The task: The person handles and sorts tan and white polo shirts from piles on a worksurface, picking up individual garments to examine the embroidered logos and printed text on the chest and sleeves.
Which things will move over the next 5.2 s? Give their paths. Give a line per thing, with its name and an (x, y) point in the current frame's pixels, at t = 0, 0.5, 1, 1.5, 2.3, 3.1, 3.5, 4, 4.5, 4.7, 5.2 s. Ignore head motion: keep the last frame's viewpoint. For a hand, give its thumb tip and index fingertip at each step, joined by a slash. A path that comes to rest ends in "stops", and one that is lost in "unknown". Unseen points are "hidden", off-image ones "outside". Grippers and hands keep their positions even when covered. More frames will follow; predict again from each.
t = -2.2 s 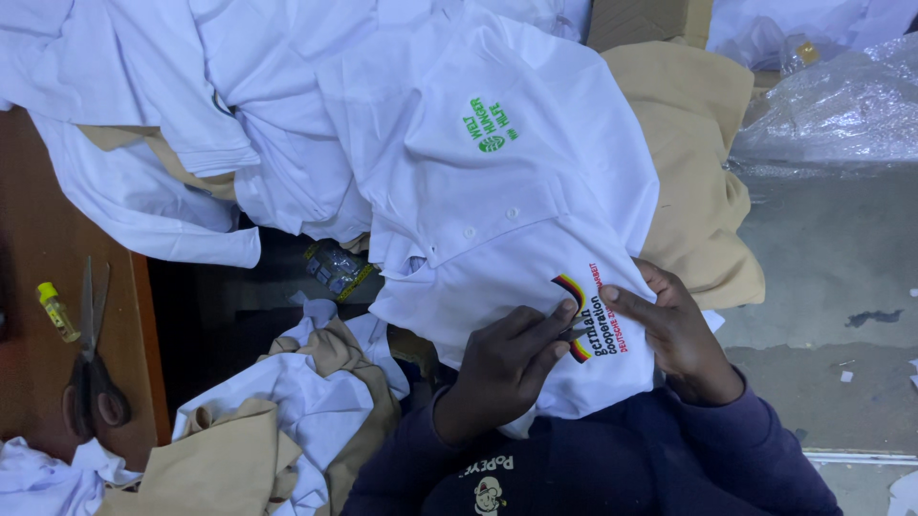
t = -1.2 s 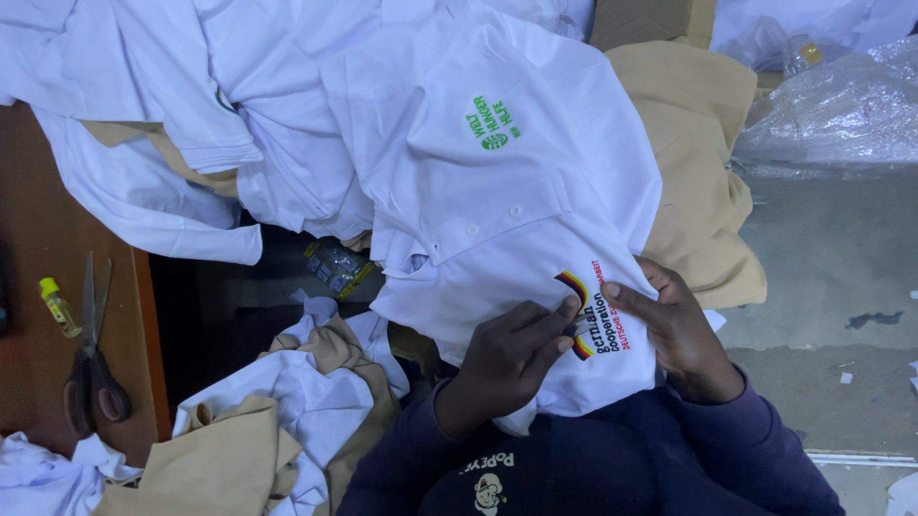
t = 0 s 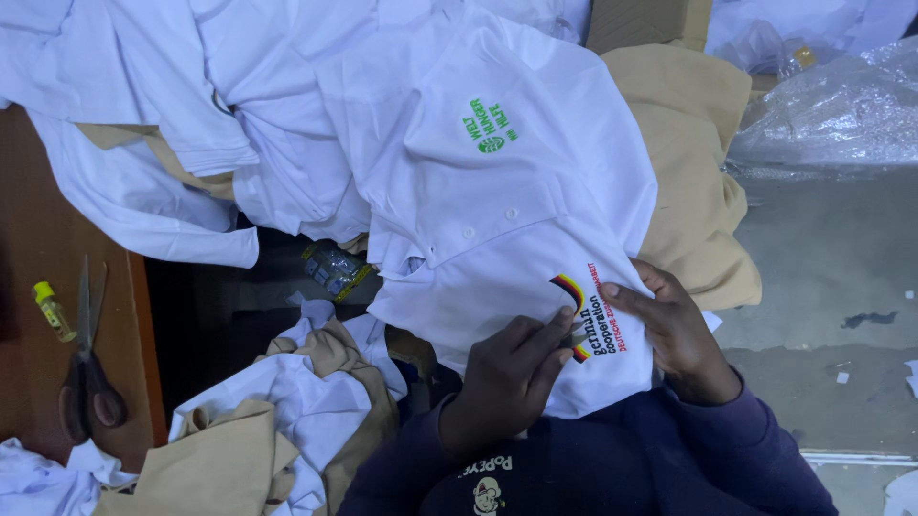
white polo shirt with embroidered logos: (522, 224) (521, 223) (521, 223) (522, 224) (521, 227) (510, 243) (512, 251) (515, 235) stops
small thread snips: (571, 340) (571, 343) (574, 337) (576, 361) (574, 360) (428, 350) (546, 348) (548, 369) (550, 354) (558, 351) (547, 348)
left hand: (566, 349)/(568, 307) (567, 356)/(571, 314) (568, 352)/(570, 311) (582, 376)/(583, 339) (574, 372)/(585, 340) (437, 337)/(430, 292) (555, 369)/(539, 301) (543, 376)/(541, 339) (542, 364)/(551, 329) (551, 363)/(559, 324) (535, 355)/(553, 327)
right hand: (602, 291)/(588, 274) (602, 291)/(587, 274) (602, 289)/(589, 272) (603, 287)/(594, 269) (601, 287)/(587, 271) (604, 293)/(632, 289) (562, 330)/(567, 291) (603, 300)/(574, 281) (602, 303)/(577, 290) stops

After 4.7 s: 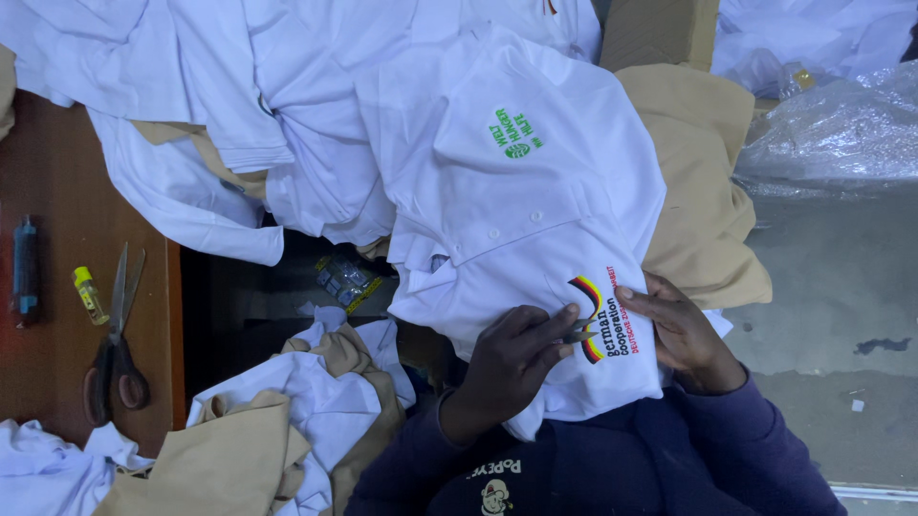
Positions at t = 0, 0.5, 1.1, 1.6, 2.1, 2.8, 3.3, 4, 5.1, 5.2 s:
white polo shirt with embroidered logos: (536, 228) (536, 231) (536, 228) (533, 240) (533, 236) (579, 231) (570, 244) (583, 240) (546, 206) (546, 203)
small thread snips: (575, 333) (565, 330) (570, 334) (438, 313) (405, 336) (454, 350) (500, 363) (554, 396) (577, 307) (579, 300)
left hand: (568, 346)/(577, 306) (553, 337)/(571, 310) (559, 345)/(579, 314) (449, 316)/(431, 271) (413, 314)/(428, 323) (578, 241)/(605, 197) (550, 354)/(550, 359) (589, 369)/(579, 367) (570, 316)/(581, 284) (571, 313)/(579, 283)
right hand: (617, 294)/(592, 284) (617, 294)/(592, 287) (616, 293)/(593, 287) (618, 293)/(599, 278) (580, 422)/(587, 355) (690, 278)/(665, 260) (639, 167)/(652, 197) (676, 354)/(677, 312) (600, 260)/(611, 270) (591, 283)/(609, 278)

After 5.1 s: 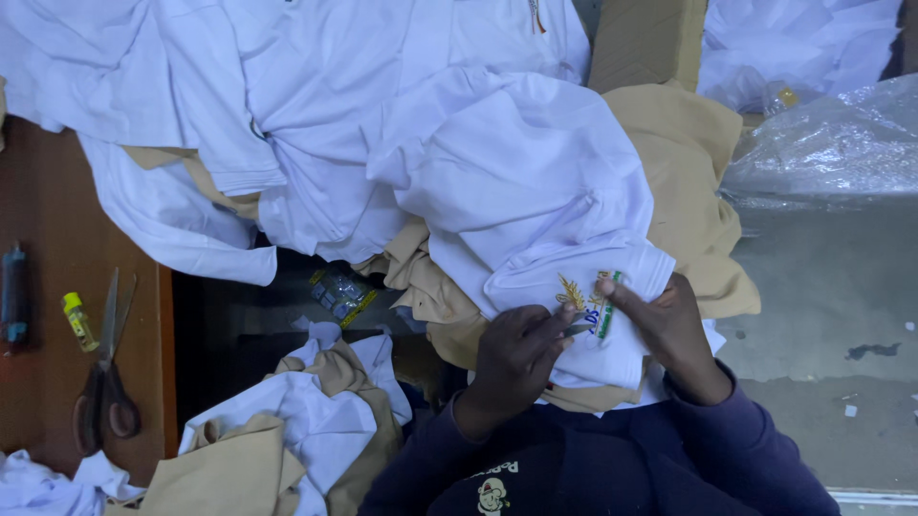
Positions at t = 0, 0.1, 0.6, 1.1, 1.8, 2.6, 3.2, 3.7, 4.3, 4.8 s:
small thread snips: (572, 330) (574, 323) (565, 353) (563, 342) (589, 359) (582, 334) (602, 331) (592, 334) (589, 330) (586, 325)
left hand: (565, 338)/(575, 307) (566, 336)/(573, 306) (587, 366)/(583, 330) (583, 337)/(583, 336) (578, 359)/(594, 332) (581, 342)/(583, 311) (595, 342)/(594, 311) (590, 340)/(591, 310) (586, 340)/(582, 306) (580, 336)/(575, 301)
right hand: (593, 283)/(605, 292) (585, 306)/(603, 300) (608, 290)/(609, 272) (593, 345)/(593, 293) (607, 315)/(602, 302) (615, 301)/(601, 285) (630, 294)/(603, 301) (630, 294)/(604, 301) (631, 295)/(605, 302) (630, 301)/(602, 293)

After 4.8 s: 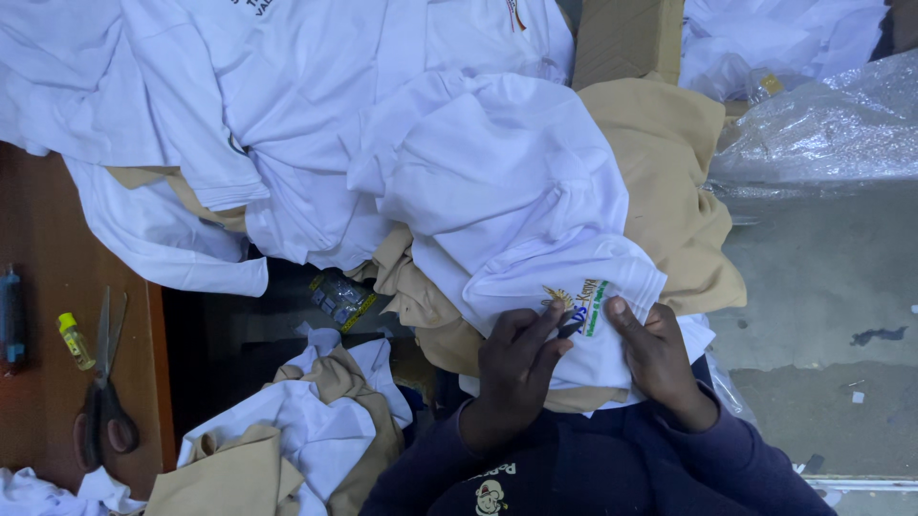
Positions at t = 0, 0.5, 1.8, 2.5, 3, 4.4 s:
left hand: (562, 339)/(555, 303) (569, 350)/(563, 316) (569, 344)/(569, 317) (575, 342)/(577, 309) (576, 345)/(582, 317) (582, 341)/(586, 315)
right hand: (612, 301)/(586, 292) (613, 300)/(584, 295) (618, 307)/(586, 294) (595, 282)/(598, 293) stops

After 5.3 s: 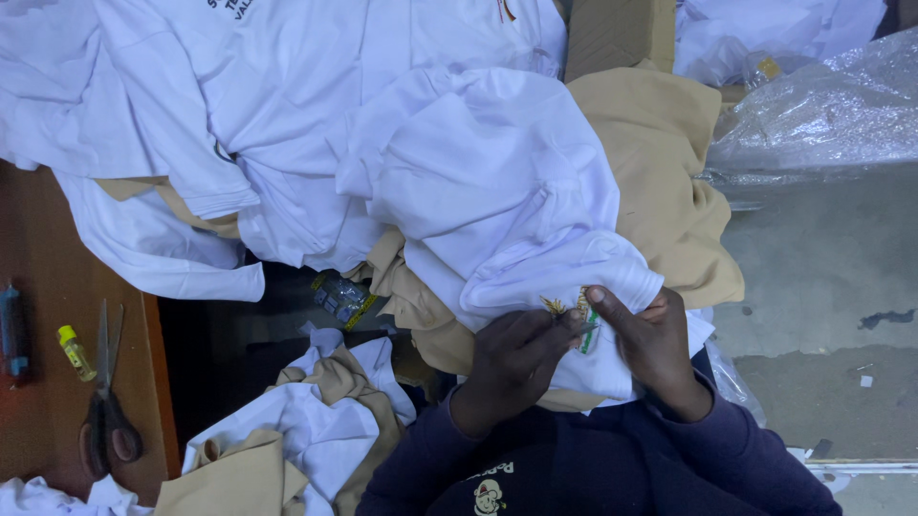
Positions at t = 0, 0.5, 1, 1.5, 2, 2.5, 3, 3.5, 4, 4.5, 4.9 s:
small thread snips: (574, 337) (574, 335) (575, 334) (559, 328) (563, 327) (559, 325) stops
left hand: (575, 340)/(581, 321) (565, 338)/(584, 318) (570, 345)/(578, 323) (558, 337)/(561, 308) (559, 334)/(567, 308) (552, 330)/(566, 308) (550, 332)/(567, 307) (558, 328)/(570, 312) (555, 330)/(558, 312) (556, 332)/(565, 311) (554, 325)/(568, 314)

